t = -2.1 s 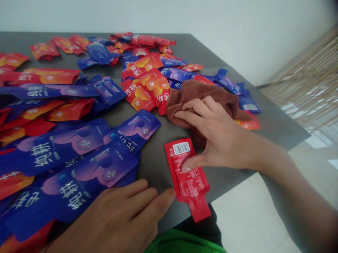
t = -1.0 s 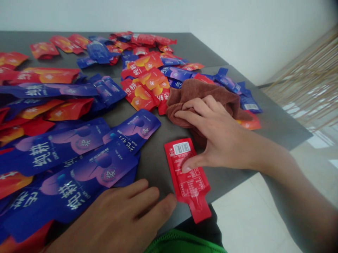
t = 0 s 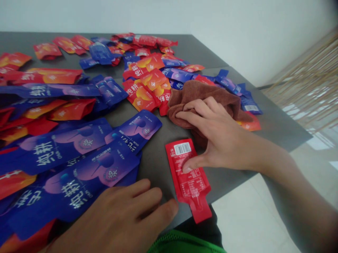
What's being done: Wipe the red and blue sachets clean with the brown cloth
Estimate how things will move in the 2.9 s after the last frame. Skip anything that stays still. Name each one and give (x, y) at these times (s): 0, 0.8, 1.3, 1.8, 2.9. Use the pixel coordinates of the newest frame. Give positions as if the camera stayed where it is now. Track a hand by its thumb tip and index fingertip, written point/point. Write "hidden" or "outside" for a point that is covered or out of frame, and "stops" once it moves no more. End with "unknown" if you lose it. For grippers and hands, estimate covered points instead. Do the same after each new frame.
left hand: (148, 207)/(180, 207) (149, 207)/(179, 204) (154, 217)/(179, 204) (150, 205)/(179, 205) (144, 206)/(179, 197)

